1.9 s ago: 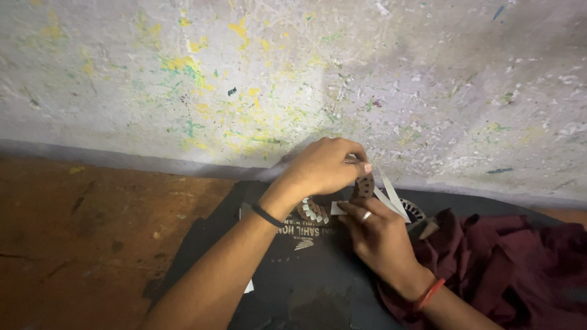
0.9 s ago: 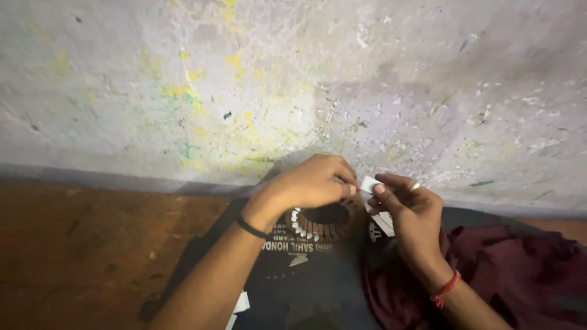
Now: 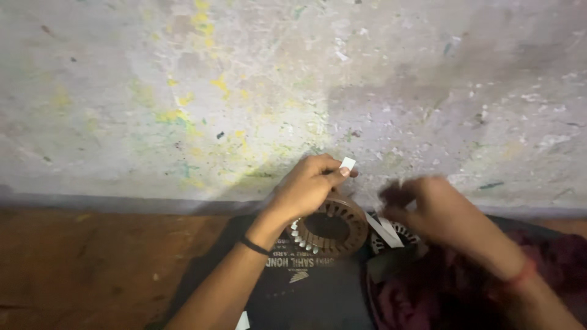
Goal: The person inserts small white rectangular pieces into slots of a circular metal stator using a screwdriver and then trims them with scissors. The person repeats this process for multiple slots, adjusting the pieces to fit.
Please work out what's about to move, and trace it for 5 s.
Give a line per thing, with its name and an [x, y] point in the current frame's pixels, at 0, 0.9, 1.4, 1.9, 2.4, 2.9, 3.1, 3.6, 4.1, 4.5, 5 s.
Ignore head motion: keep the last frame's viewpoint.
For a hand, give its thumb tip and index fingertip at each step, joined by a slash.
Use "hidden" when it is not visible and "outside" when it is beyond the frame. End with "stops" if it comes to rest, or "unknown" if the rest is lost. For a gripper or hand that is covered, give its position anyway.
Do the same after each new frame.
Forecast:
yellow-handled scissors: [389, 233] [387, 232] [386, 226] [446, 195] [457, 174] [478, 188] [403, 197] [372, 187] [371, 191] [370, 200] [376, 201]
maroon cloth: [477, 289] [477, 289] [477, 289] [495, 291] [493, 285] [433, 291] stops
left hand: [347, 174]/[352, 178] [348, 167]/[352, 176] [349, 166]/[347, 159] [349, 168]/[350, 158] [349, 168]/[349, 159] [350, 168]/[350, 159] [347, 169]/[347, 160] [342, 163]/[346, 157] [351, 176]/[357, 164] [358, 177]/[367, 163] [355, 173]/[358, 159]
right hand: [379, 213]/[379, 195] [402, 245]/[406, 239] [389, 239]/[400, 226] [442, 181]/[434, 185] [441, 171]/[441, 174] [490, 166]/[438, 136] [409, 204]/[386, 167] [376, 196]/[386, 180] [368, 202]/[381, 200] [363, 211]/[378, 202] [403, 242]/[386, 218]

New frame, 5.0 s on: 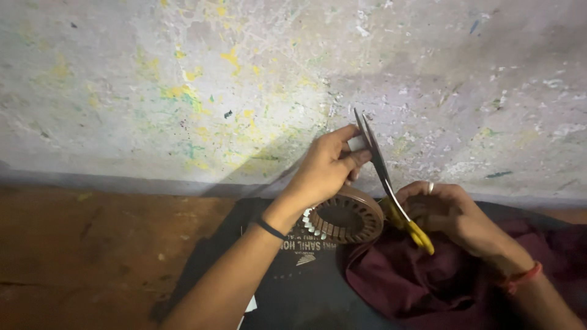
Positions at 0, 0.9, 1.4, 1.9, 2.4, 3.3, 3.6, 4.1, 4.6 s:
small white paper piece: [358, 144] [352, 134] [344, 129] [354, 129] [356, 131] [359, 137] stops
left hand: [368, 155]/[372, 141] [358, 139]/[355, 132] [352, 133]/[353, 130] [361, 135]/[360, 137] [359, 140]/[363, 140] [365, 144]/[369, 141] stops
right hand: [413, 228]/[397, 203] [387, 233]/[388, 184] [374, 232]/[390, 188] [368, 233]/[388, 188] [369, 232]/[390, 186] [369, 228]/[393, 186] stops

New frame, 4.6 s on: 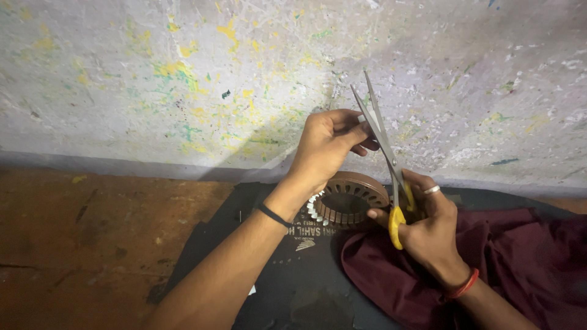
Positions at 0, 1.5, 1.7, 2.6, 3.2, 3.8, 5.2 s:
yellow-handled scissors: [392, 162] [393, 163] [393, 163] [394, 163] [395, 164] [444, 165] [396, 167]
right hand: [374, 213]/[397, 173] [376, 211]/[398, 176] [376, 211]/[399, 176] [383, 208]/[401, 177] [382, 208]/[400, 177] [400, 194]/[433, 166] [378, 213]/[403, 177]

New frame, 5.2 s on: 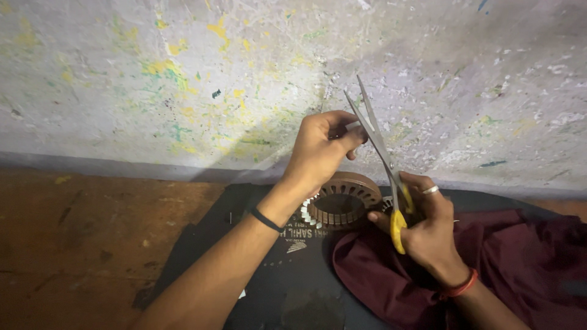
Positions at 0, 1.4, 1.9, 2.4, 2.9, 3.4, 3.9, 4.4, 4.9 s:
yellow-handled scissors: [390, 170] [394, 167] [394, 166] [394, 167] [394, 167] [395, 167] [440, 161] [423, 163] [392, 167]
right hand: [372, 215]/[397, 179] [379, 214]/[398, 179] [380, 213]/[400, 178] [381, 212]/[401, 179] [382, 212]/[400, 180] [384, 211]/[402, 180] [399, 196]/[430, 169] [392, 203]/[423, 170] [373, 217]/[396, 173]

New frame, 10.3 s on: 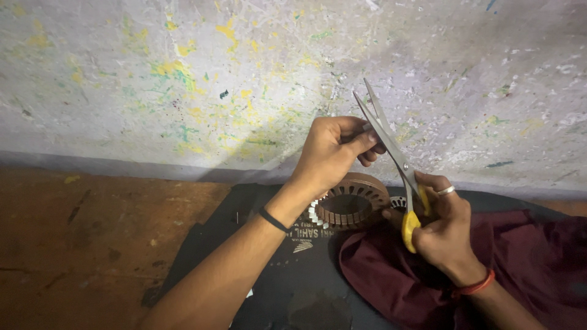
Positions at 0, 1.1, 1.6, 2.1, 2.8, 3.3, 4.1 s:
yellow-handled scissors: [405, 167] [405, 166] [405, 167] [418, 166] [411, 163] [406, 165] [407, 168]
left hand: [375, 135]/[381, 139] [375, 134]/[381, 138] [375, 133]/[380, 137] [375, 129]/[379, 131] [370, 126]/[379, 122] [372, 139]/[379, 135] [373, 141]/[381, 136]
right hand: [390, 214]/[410, 176] [396, 213]/[411, 177] [398, 213]/[411, 177] [402, 206]/[422, 173] [387, 213]/[412, 173] [390, 215]/[411, 173] [392, 216]/[411, 174]

